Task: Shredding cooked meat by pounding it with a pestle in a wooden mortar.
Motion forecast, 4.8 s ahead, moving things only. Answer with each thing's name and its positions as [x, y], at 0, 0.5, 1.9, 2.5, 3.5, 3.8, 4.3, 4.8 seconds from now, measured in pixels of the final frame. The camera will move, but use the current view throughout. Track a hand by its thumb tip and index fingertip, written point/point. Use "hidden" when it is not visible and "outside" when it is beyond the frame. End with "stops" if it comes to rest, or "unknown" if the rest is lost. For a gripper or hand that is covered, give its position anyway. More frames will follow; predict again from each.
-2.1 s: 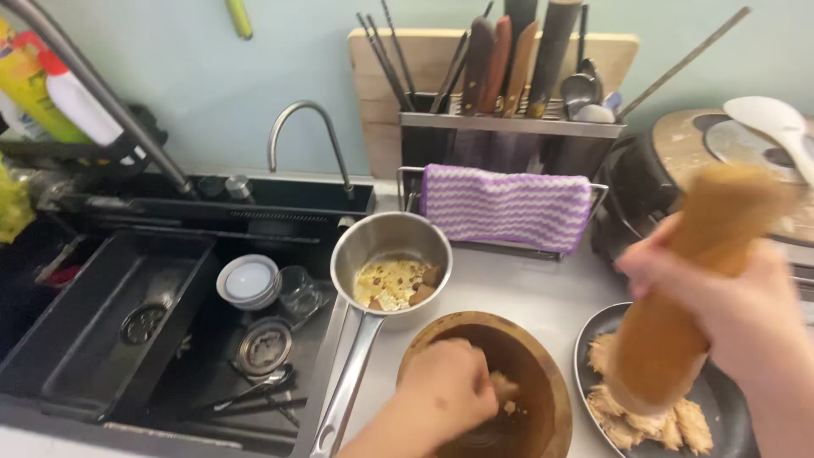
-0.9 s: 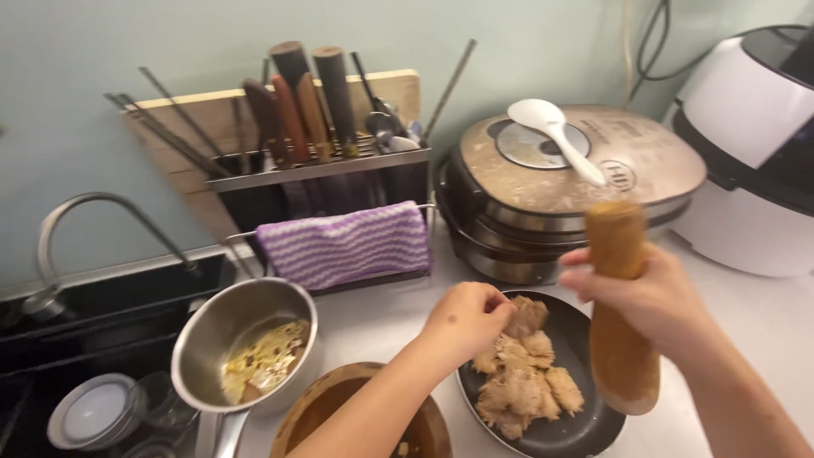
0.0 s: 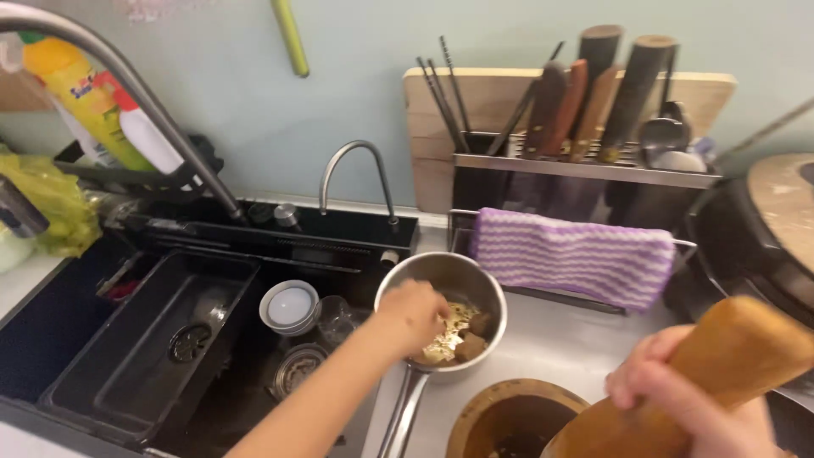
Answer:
wooden pestle: [680, 397] [645, 381] outside [649, 420] outside [622, 438] [690, 449] [708, 432]
chunk of cooked meat: [471, 346] [439, 336] outside stops
left hand: [442, 328]/[445, 321] [427, 344]/[418, 334] [451, 421]/[462, 416] [450, 416]/[467, 410] stops
right hand: [646, 379]/[660, 364] [618, 367]/[629, 360] [684, 449]/[703, 431] [617, 385]/[617, 374] [813, 429]/outside [608, 399]/[609, 421] [801, 390]/[793, 441] [755, 395]/[725, 410]

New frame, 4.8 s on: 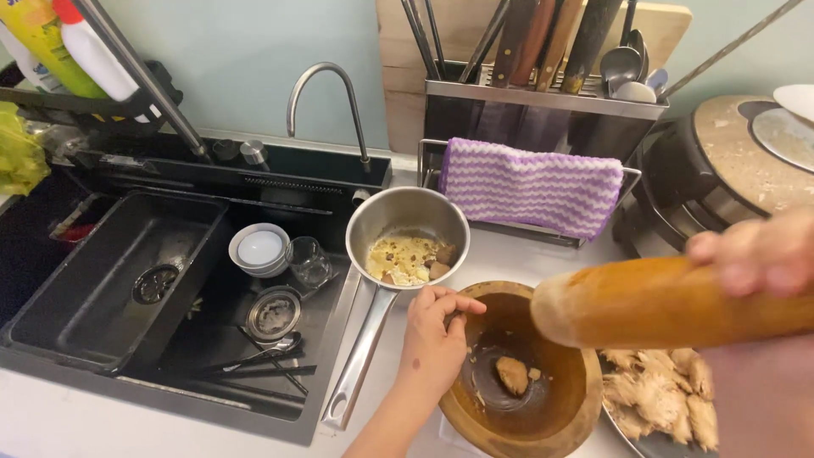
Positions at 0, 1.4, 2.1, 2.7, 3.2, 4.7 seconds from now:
wooden pestle: [687, 303] [623, 326] [692, 326] [612, 342] [655, 319] [616, 297]
left hand: [461, 319]/[478, 313] [464, 315]/[480, 310] [466, 315]/[481, 310] [465, 319]/[482, 314] [479, 333]/[491, 320] [465, 316]/[475, 302]
right hand: [728, 267]/[703, 287] [595, 301]/[602, 303] [667, 300]/[661, 313] [566, 332]/[584, 326] [639, 295]/[641, 297] [601, 270]/[601, 276]

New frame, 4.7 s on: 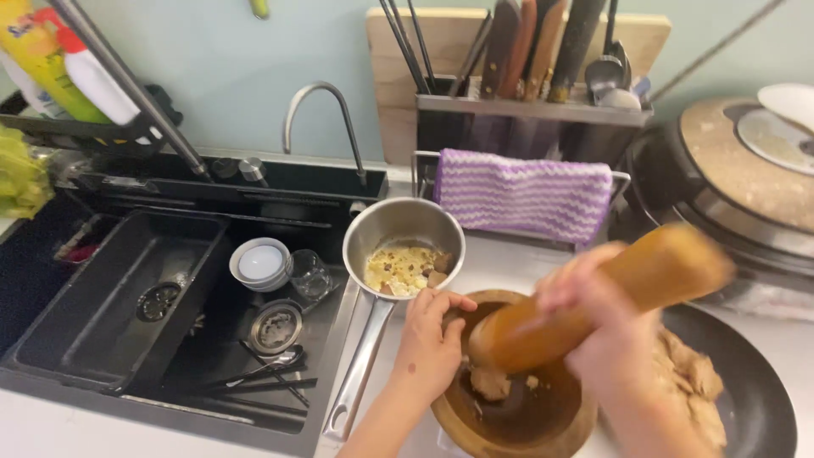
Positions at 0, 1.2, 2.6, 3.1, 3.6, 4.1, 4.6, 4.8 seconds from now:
wooden pestle: [598, 300] [607, 320] [627, 307] [546, 336] [574, 326] [627, 297] [621, 295] [582, 312]
right hand: [582, 274]/[583, 280] [583, 301]/[588, 302] [638, 288]/[633, 288] [541, 313]/[548, 317] [573, 297]/[571, 306] [640, 262]/[626, 277] [686, 251]/[668, 277] [567, 284]/[568, 287]

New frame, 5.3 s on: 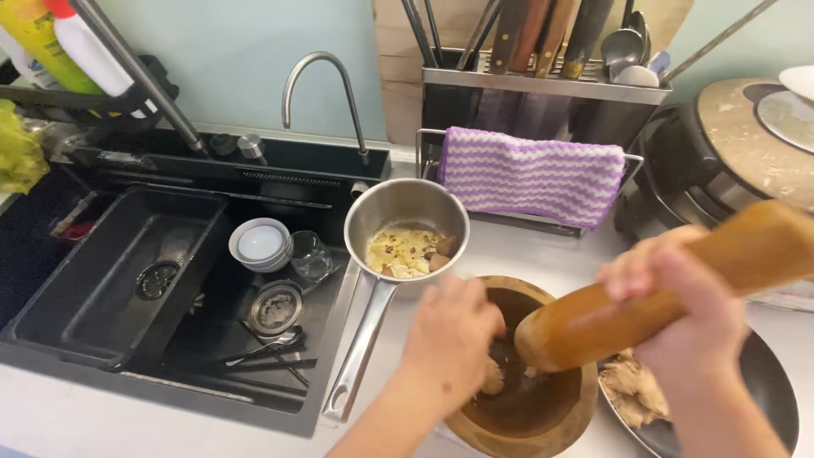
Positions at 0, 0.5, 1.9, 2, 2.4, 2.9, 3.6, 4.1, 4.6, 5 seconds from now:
wooden pestle: [668, 290] [700, 306] [591, 285] [644, 261] [639, 269] [648, 276] [602, 298] [653, 312] [663, 286] [629, 255]
chunk of cooked meat: [491, 377] [517, 369] [489, 368] stops
left hand: [483, 334]/[493, 321] [505, 362]/[501, 356] [455, 311]/[453, 285] [456, 310]/[454, 286] [457, 311]/[455, 285] [458, 313]/[456, 288] [451, 315]/[450, 290] [445, 313]/[445, 286] [456, 311]/[454, 285] [458, 308]/[456, 283]
right hand: [658, 257]/[657, 264] [767, 271]/[754, 297] [579, 251]/[584, 258] [680, 203]/[667, 224] [646, 225]/[638, 241] [696, 221]/[687, 253] [610, 254]/[609, 262] [685, 260]/[673, 294] [762, 195]/[740, 245] [626, 219]/[628, 226]

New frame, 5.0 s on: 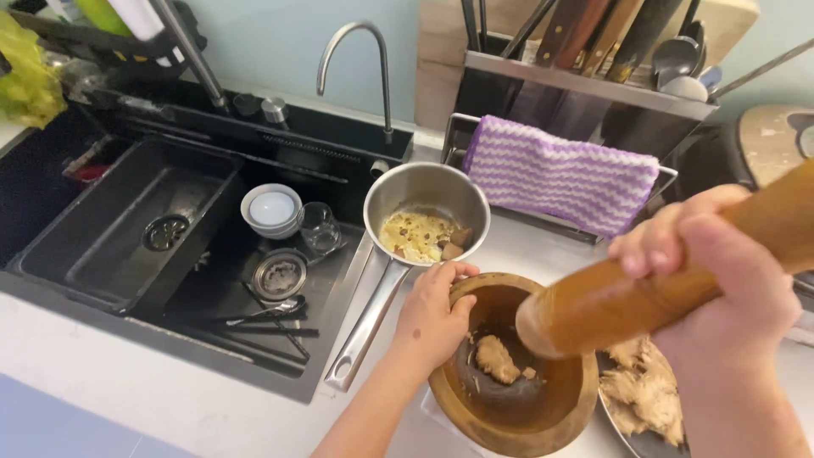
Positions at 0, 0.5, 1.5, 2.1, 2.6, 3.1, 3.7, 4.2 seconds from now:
wooden pestle: [668, 274] [650, 289] [561, 307] [639, 272] [661, 275] [659, 298] [590, 310] [649, 298]
right hand: [671, 237]/[670, 243] [719, 247]/[695, 270] [617, 243]/[608, 267] [646, 230]/[640, 245] [693, 234]/[687, 244] [708, 255]/[692, 286] [576, 279]/[577, 280] [633, 276]/[633, 285]

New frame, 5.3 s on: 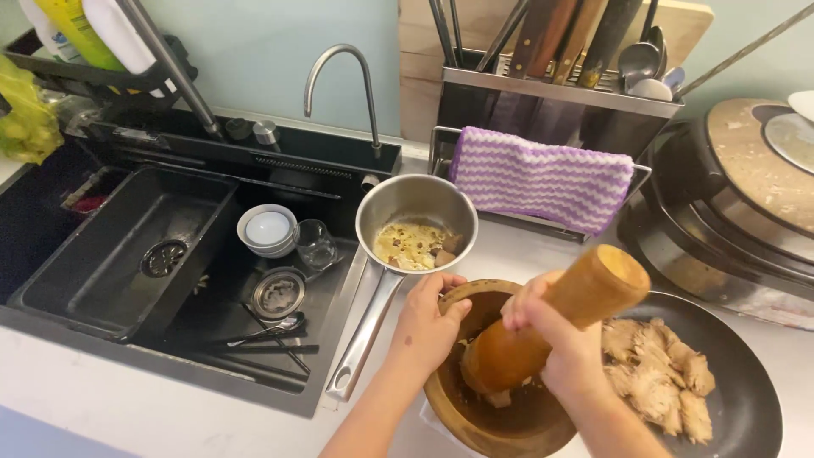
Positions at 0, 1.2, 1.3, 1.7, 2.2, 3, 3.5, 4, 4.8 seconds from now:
wooden pestle: [553, 322] [681, 301] [684, 301] [706, 316] [634, 289] [635, 276] [590, 302] [578, 314] [602, 311]
chunk of cooked meat: [496, 393] [496, 393] [504, 387] [532, 366] [494, 368] stops
left hand: [465, 304]/[458, 286] [498, 355]/[489, 342] [519, 395]/[495, 361] [527, 373]/[497, 370] [455, 313]/[456, 286] stops
right hand: [549, 291]/[556, 288] [781, 258]/[748, 285] [775, 265]/[746, 293] [785, 276]/[763, 301] [630, 255]/[626, 279] [677, 226]/[668, 248] [568, 277]/[577, 279] [591, 279]/[599, 286] [651, 257]/[636, 277]

